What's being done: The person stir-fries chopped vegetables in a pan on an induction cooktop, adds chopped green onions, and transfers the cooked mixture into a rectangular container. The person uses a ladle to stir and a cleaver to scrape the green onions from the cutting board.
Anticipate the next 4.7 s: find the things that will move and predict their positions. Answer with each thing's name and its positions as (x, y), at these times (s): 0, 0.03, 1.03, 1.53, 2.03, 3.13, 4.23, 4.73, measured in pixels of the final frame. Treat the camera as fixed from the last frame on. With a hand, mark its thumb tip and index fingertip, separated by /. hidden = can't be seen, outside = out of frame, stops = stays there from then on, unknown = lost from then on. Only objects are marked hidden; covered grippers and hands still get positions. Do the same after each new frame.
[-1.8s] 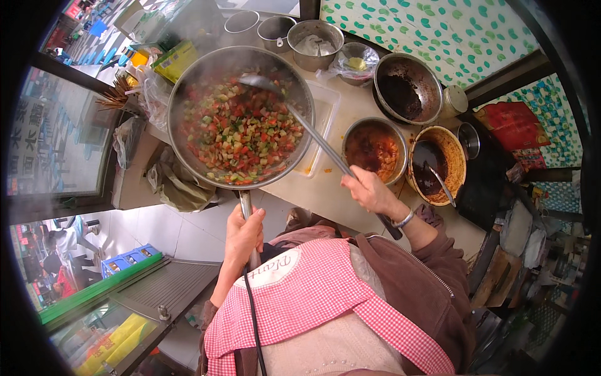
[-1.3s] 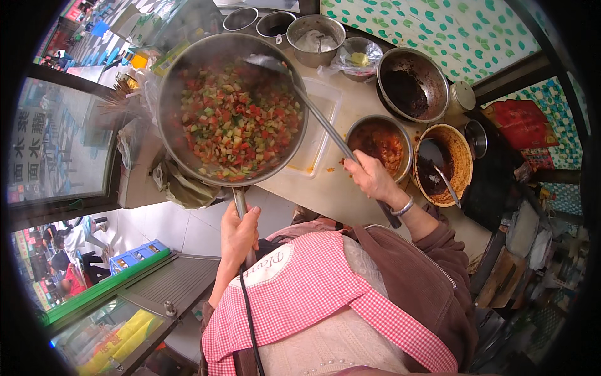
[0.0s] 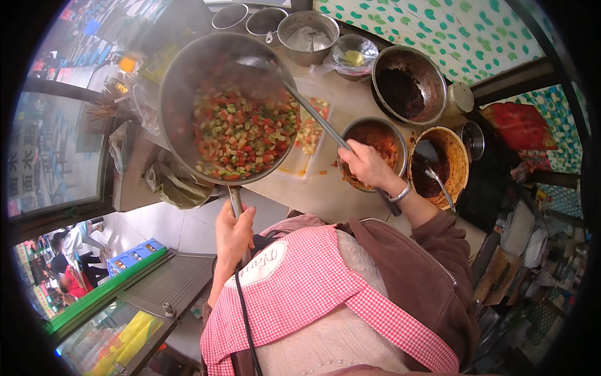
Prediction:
long-handled metal wok: (229, 110) (229, 109) (224, 108) (224, 106) (228, 103) (233, 100) (235, 99) (240, 94)
large long-handled steel ladle: (313, 113) (314, 117) (316, 142) (301, 134) (323, 129) (327, 116) (320, 145) (332, 139)
right hand: (342, 154)/(348, 160) (342, 157)/(348, 164) (357, 187)/(365, 190) (343, 177)/(351, 186) (350, 168)/(358, 180) (354, 163)/(362, 170) (356, 187)/(366, 190) (357, 176)/(362, 186)

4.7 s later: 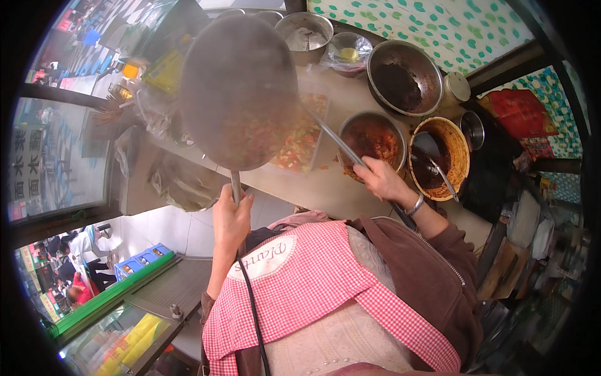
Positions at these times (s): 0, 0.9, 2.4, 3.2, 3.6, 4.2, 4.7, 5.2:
long-handled metal wok: (239, 94) (234, 91) (222, 99) (226, 98) (220, 95) (219, 95) (231, 91) (227, 87)
large long-handled steel ladle: (331, 133) (322, 140) (325, 132) (290, 99) (282, 142) (304, 117) (293, 135) (295, 140)
left hand: (249, 197)/(242, 201) (245, 192)/(237, 196) (241, 193)/(235, 198) (246, 188)/(240, 192) (240, 185)/(235, 190) (248, 186)/(246, 198) (254, 178)/(250, 188) (244, 176)/(240, 186)
right hand: (357, 169)/(363, 179) (358, 173)/(367, 170) (360, 166)/(370, 163) (317, 133)/(316, 153) (339, 169)/(351, 165) (350, 168)/(353, 167) (341, 169)/(347, 163) (350, 168)/(348, 155)

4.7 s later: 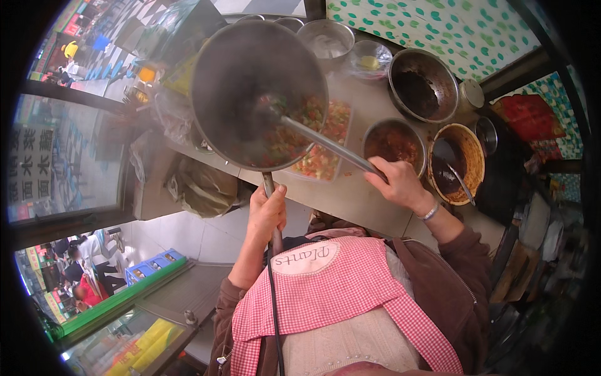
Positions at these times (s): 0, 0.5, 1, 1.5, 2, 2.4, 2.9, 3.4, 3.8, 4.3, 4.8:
long-handled metal wok: (259, 96) (257, 94) (260, 92) (278, 95) (284, 91) (289, 86) (287, 87) (287, 86) (266, 87) (246, 88) (254, 103)
large long-handled steel ladle: (322, 141) (324, 146) (337, 118) (340, 93) (360, 155) (351, 161) (356, 145) (356, 150) (377, 163) (371, 184) (369, 197)
left hand: (283, 184)/(278, 194) (273, 181)/(268, 191) (274, 181)/(269, 189) (281, 187)/(276, 193) (282, 184)/(276, 193) (285, 179)/(278, 188) (286, 179)/(279, 187) (281, 175)/(274, 185) (273, 168)/(269, 177) (262, 157)/(255, 172) (266, 160)/(262, 177)
right hand: (368, 175)/(373, 170) (378, 175)/(375, 162) (378, 163)/(377, 149) (376, 144)/(379, 131) (392, 191)/(394, 185) (386, 199)/(387, 189) (391, 186)/(393, 175) (386, 192)/(390, 180) (392, 213)/(392, 218) (385, 236)/(381, 239) (384, 238)/(367, 242)

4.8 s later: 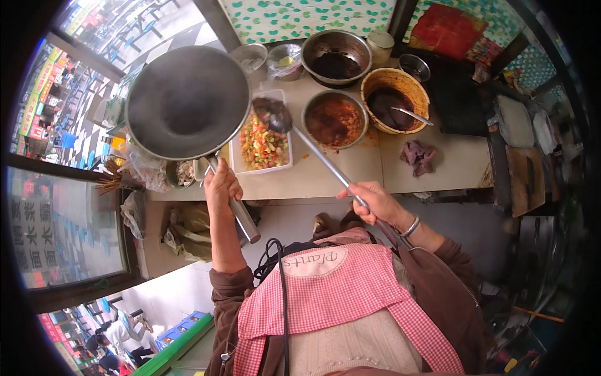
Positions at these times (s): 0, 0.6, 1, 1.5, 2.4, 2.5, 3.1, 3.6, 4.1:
long-handled metal wok: (189, 103) (436, 73) (508, 107) (490, 96) (434, 76) stops
large long-handled steel ladle: (319, 155) (493, 148) (519, 174) (501, 152) (305, 120) (304, 121) (304, 129) (307, 129) (311, 124)
small steel serving ladle: (207, 171) (207, 171) (207, 171) (207, 171) (220, 146) (218, 147) (237, 121) (242, 118) (246, 120)
left hand: (220, 157)/(223, 173) (388, 128)/(385, 139) (469, 130)/(466, 138) (469, 144)/(456, 139) (220, 165)/(216, 163) (218, 165)/(217, 164) (232, 149)/(236, 125) (236, 151)/(237, 127) (242, 147)/(243, 123)
right hand: (352, 185)/(341, 198) (501, 198)/(484, 203) (517, 222)/(504, 220) (512, 196)/(496, 200) (350, 149)/(343, 168) (345, 150)/(338, 168) (342, 151)/(335, 171) (346, 151)/(340, 171) (352, 148)/(346, 168)

